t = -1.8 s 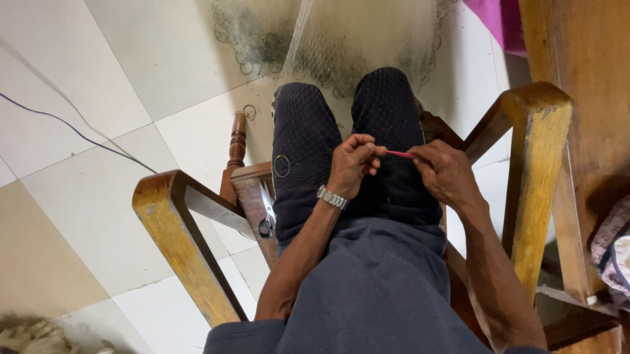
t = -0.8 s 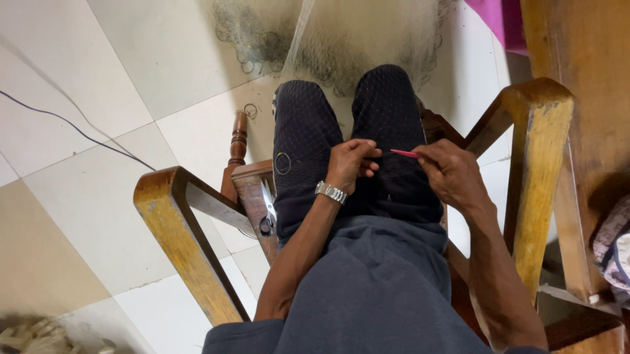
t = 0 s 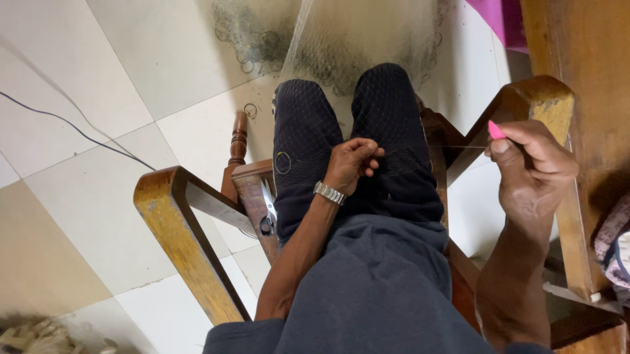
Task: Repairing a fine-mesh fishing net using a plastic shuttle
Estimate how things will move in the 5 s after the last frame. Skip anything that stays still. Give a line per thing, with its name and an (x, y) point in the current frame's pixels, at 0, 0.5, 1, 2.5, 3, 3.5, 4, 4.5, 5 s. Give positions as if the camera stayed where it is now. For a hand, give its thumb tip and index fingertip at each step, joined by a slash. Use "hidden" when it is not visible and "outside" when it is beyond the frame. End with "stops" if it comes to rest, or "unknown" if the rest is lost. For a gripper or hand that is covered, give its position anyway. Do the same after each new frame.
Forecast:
pink plastic netting shuttle: (496, 132) (503, 130) (507, 129) (507, 135) (528, 138) (416, 137) (395, 139) (389, 140) (381, 149)
right hand: (493, 136)/(492, 127) (498, 132)/(499, 125) (502, 132)/(502, 124) (501, 137)/(504, 128) (518, 139)/(521, 134) (431, 138)/(425, 131) (417, 137)/(401, 132) (400, 133)/(394, 131) (389, 143)/(381, 133)

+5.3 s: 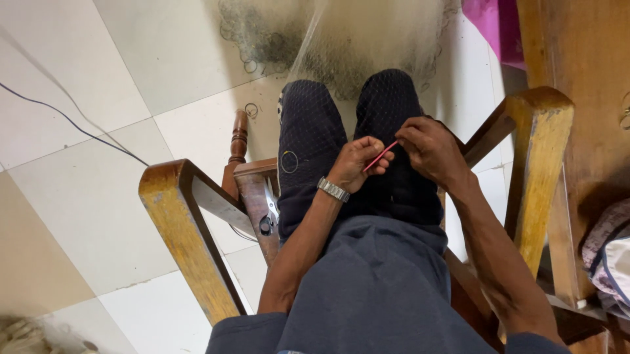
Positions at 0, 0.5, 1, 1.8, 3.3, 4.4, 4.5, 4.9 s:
pink plastic netting shuttle: (386, 151) (363, 169) (352, 200) (400, 161) (380, 133) (271, 172) (250, 160) (252, 63)
right hand: (398, 138)/(395, 137) (389, 152)/(379, 150) (352, 202)/(348, 201) (407, 168)/(403, 162) (384, 138)/(381, 132) (280, 171)/(276, 171) (261, 162)/(256, 157) (264, 85)/(254, 75)

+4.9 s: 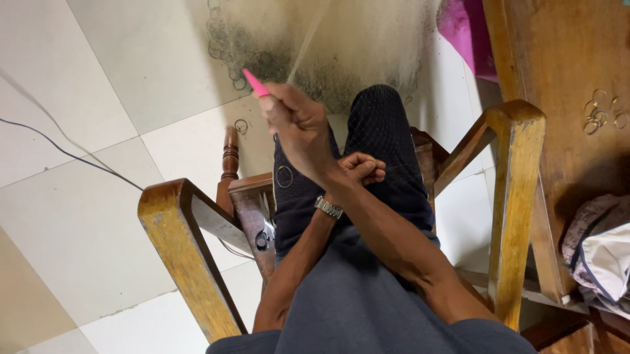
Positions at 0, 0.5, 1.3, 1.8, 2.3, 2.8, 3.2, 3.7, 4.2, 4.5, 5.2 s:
pink plastic netting shuttle: (256, 85) (238, 86) (397, 153) (392, 172) (389, 167) (379, 158) (385, 130) (385, 136) (365, 155) (402, 130) (279, 302)
fine-mesh fishing net with rings: (340, 65) (338, 63) (339, 63) (356, 60) (369, 59) (361, 59) (350, 61) (347, 65) (348, 65) (348, 67) (352, 69)
right hand: (267, 104)/(257, 96) (248, 101)/(241, 94) (406, 159)/(404, 154) (400, 179)/(396, 173) (400, 176)/(393, 165) (392, 156)/(388, 146) (385, 120)/(385, 117) (402, 136)/(387, 129) (374, 156)/(370, 150) (391, 140)/(386, 138) (291, 292)/(279, 284)

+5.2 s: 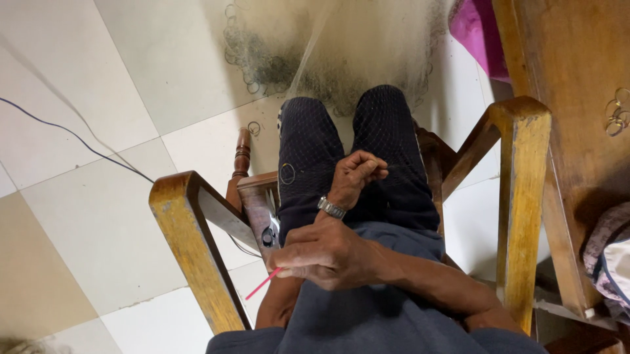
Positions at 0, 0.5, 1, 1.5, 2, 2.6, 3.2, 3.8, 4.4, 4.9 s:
pink plastic netting shuttle: (266, 281) (265, 233) (257, 219) (244, 175) (322, 249) (348, 250) (410, 96) (460, 116) (446, 147) (391, 165)
fine-mesh fishing net with rings: (346, 65) (344, 60) (343, 59) (351, 58) (358, 50) (382, 38) (374, 46) (371, 45) (357, 60) (341, 73)
left hand: (376, 163)/(378, 165) (372, 165)/(373, 159) (376, 171)/(372, 162) (376, 171)/(374, 161) (369, 178)/(374, 174) (370, 155)/(374, 146) (366, 158)/(365, 157) (352, 203)/(353, 200) (367, 174)/(366, 165) (362, 169)/(364, 167)
right hand: (278, 272)/(267, 264) (282, 238)/(270, 218) (278, 214)/(261, 201) (263, 178)/(246, 165) (340, 247)/(332, 241) (361, 248)/(352, 246) (411, 107)/(402, 99) (463, 121)/(454, 113) (453, 152)/(445, 143) (407, 167)/(400, 164)

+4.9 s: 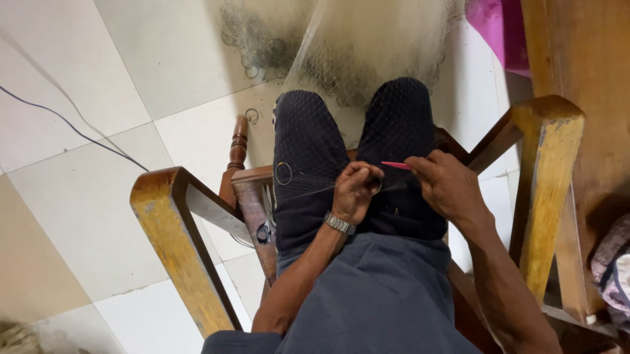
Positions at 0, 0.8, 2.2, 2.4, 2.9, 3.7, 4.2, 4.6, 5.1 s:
pink plastic netting shuttle: (399, 165) (401, 172) (274, 187) (249, 210) (220, 221) stops
fine-mesh fishing net with rings: (348, 63) (327, 65) (334, 76) (332, 76) (322, 78) (319, 82) (320, 78) (318, 73) (315, 75)
left hand: (366, 168)/(368, 165) (369, 171)/(372, 166) (370, 180)/(368, 175) (372, 178)/(367, 173) (375, 176)/(366, 173) (376, 170)/(366, 170) stops
right hand: (417, 169)/(409, 165) (415, 176)/(408, 170) (289, 190)/(282, 184) (267, 208)/(256, 204) (243, 214)/(230, 212) (238, 217)/(228, 214) stops

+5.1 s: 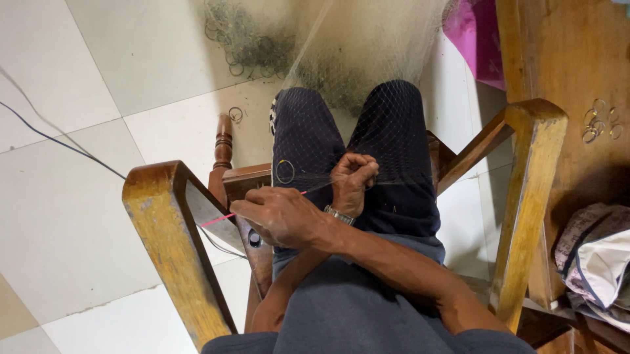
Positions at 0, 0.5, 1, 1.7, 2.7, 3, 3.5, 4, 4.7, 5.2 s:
pink plastic netting shuttle: (220, 219) (234, 234) (389, 147) (390, 177) (378, 159) (380, 164) (381, 166) (381, 170) (379, 83) (383, 149)
right hand: (244, 213)/(234, 211) (251, 224)/(236, 226) (410, 150)/(398, 144) (401, 185)/(398, 180) (384, 170)/(384, 164) (379, 178)/(383, 173) (382, 166)/(382, 164) (376, 148)/(381, 149) (382, 91)/(378, 94) (395, 150)/(390, 147)

